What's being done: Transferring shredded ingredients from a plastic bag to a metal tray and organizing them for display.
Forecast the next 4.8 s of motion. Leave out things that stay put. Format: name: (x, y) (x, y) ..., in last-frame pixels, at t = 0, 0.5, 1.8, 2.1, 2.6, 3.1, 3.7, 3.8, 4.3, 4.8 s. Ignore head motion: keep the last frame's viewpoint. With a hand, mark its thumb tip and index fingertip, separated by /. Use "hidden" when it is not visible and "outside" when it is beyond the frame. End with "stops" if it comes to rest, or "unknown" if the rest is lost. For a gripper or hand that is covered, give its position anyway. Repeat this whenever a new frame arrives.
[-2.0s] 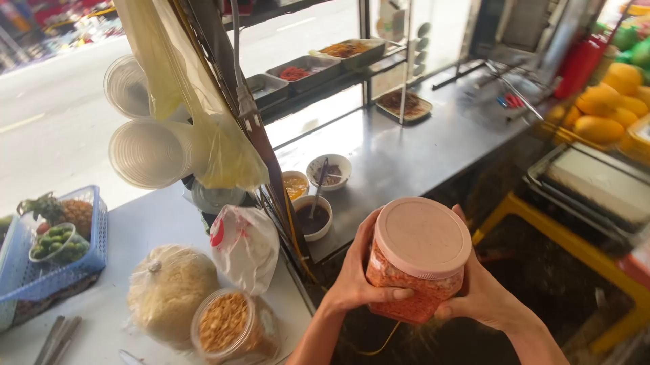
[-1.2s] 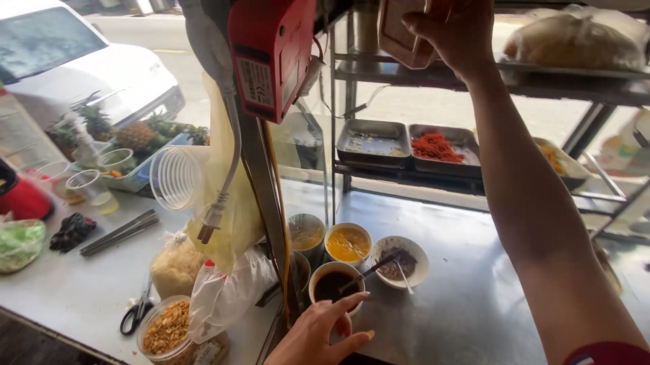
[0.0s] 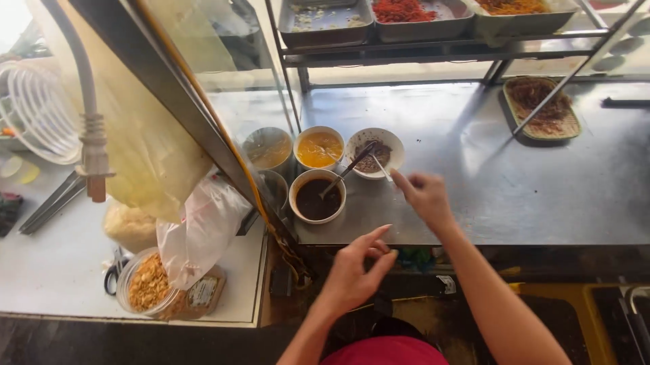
metal tray with pale shreds: (325, 20) (325, 20) (318, 335) outside outside (14, 310) (49, 245) stops
clear plastic bag of pale shreds: (132, 225) (132, 225) (132, 225) (132, 225) (132, 225) (132, 225) (107, 217) (104, 217) (42, 240) (68, 236)
left hand: (394, 259)/(389, 228) (429, 276)/(419, 235) outside outside outside outside outside/(6, 240) outside (53, 223)/(28, 179) (55, 208)/(58, 195)
right hand: (395, 174)/(398, 185) (376, 93)/(388, 63) outside outside outside outside/(0, 261) (76, 189)/(94, 183) (68, 185)/(92, 182) (1, 200)/(10, 197) (47, 171)/(49, 182)

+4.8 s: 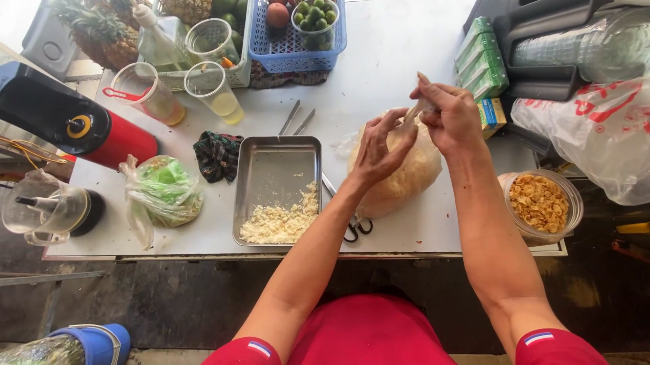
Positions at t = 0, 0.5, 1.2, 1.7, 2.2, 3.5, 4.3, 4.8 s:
left hand: (413, 131)/(409, 115) (413, 121)/(408, 120) (407, 112)/(403, 135) (414, 116)/(412, 133) (415, 131)/(417, 139) (379, 130)/(387, 139) (389, 161)/(399, 154) (390, 162)/(396, 149)
right hand: (425, 80)/(418, 96) (411, 105)/(408, 106) (414, 134)/(415, 135) (423, 130)/(425, 124) (428, 106)/(433, 125) (427, 134)/(414, 137) (441, 134)/(436, 140) (434, 134)/(436, 125)

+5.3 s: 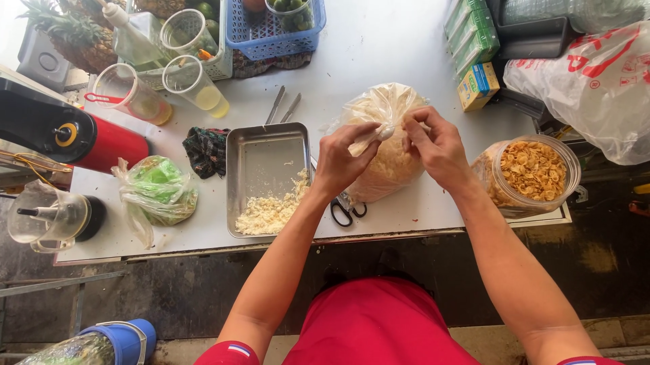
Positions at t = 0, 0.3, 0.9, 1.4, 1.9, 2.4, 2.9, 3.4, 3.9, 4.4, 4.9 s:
left hand: (378, 143)/(378, 123) (379, 142)/(378, 125) (366, 126)/(370, 122) (378, 129)/(377, 120) (398, 145)/(390, 128) (385, 151)/(389, 119) (388, 151)/(380, 114) (387, 141)/(376, 127) (379, 143)/(377, 124) (383, 134)/(378, 120) (371, 111)/(359, 115)
right hand: (404, 127)/(401, 131) (383, 174)/(385, 171) (409, 151)/(407, 154) (401, 126)/(403, 115) (404, 139)/(401, 128) (406, 148)/(400, 139) (386, 143)/(391, 131) (386, 140)/(385, 130) (381, 145)/(389, 133) (385, 117)/(396, 133) (396, 104)/(401, 111)

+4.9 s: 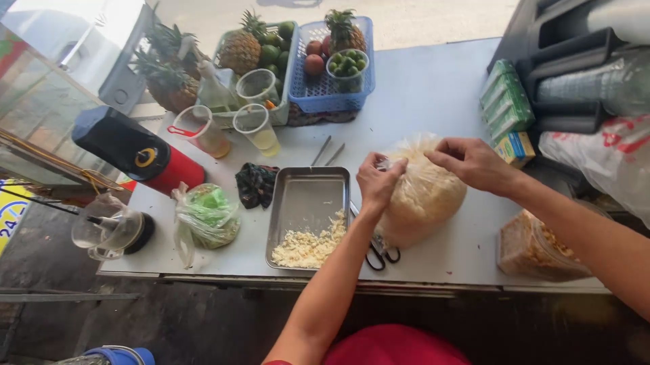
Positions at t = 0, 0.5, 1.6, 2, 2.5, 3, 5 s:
clear plastic bag of pale shreds: (420, 193) (417, 189) (410, 174) (421, 182) (423, 194) (414, 185) hidden
left hand: (406, 161)/(394, 162) (410, 164)/(409, 158) (353, 119)/(355, 120) (414, 193)/(401, 159) (416, 180)/(409, 169) (390, 156)/(388, 150) (272, 218)/(272, 215)
right hand: (431, 156)/(435, 163) (421, 171)/(419, 158) (433, 189)/(440, 173) (425, 181)/(423, 150) (435, 166)/(429, 149) (487, 134)/(480, 135) unknown

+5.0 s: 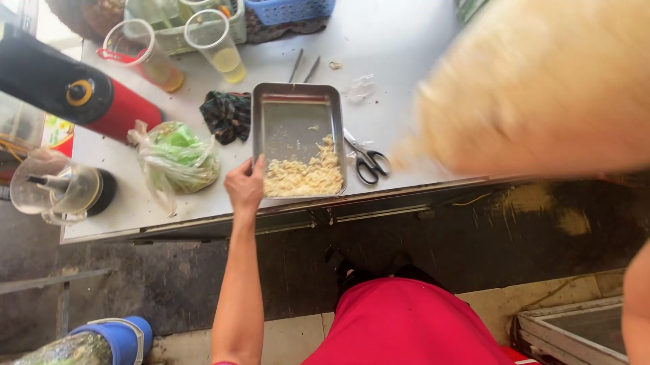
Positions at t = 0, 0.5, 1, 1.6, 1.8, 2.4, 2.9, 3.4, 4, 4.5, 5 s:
metal tray with pale shreds: (299, 141) (625, 170) outside outside outside outside stops
left hand: (261, 160)/(259, 159) (472, 153)/(461, 153) outside outside outside outside outside outside outside outside outside

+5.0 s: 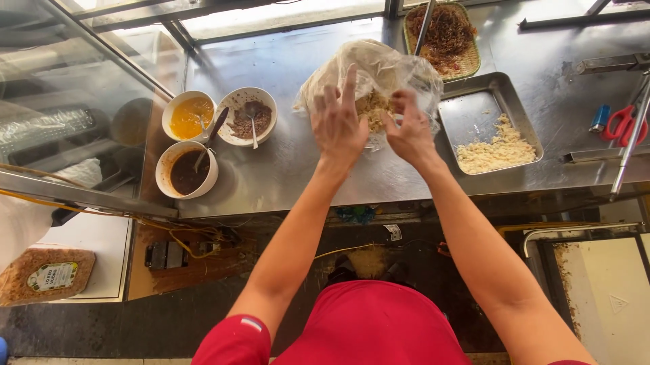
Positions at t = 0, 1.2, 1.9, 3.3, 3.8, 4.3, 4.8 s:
clear plastic bag of pale shreds: (366, 91) (366, 114) (368, 126) (361, 131) (363, 132) (358, 124) (348, 123)
clump of pale shredded food: hidden hidden (372, 149) (361, 151) (383, 126) (404, 116) (406, 124)
left hand: (359, 116)/(347, 70) (338, 113)/(339, 116) (357, 136)/(348, 129) (349, 138)/(358, 140) (344, 126)/(381, 81) (364, 117)/(413, 65) (362, 71)/(381, 46)
right hand: (385, 116)/(399, 86) (344, 153)/(337, 123) (369, 169)/(384, 130) (351, 153)/(355, 143) (386, 142)/(381, 93) (410, 135)/(402, 78) (414, 147)/(403, 84)

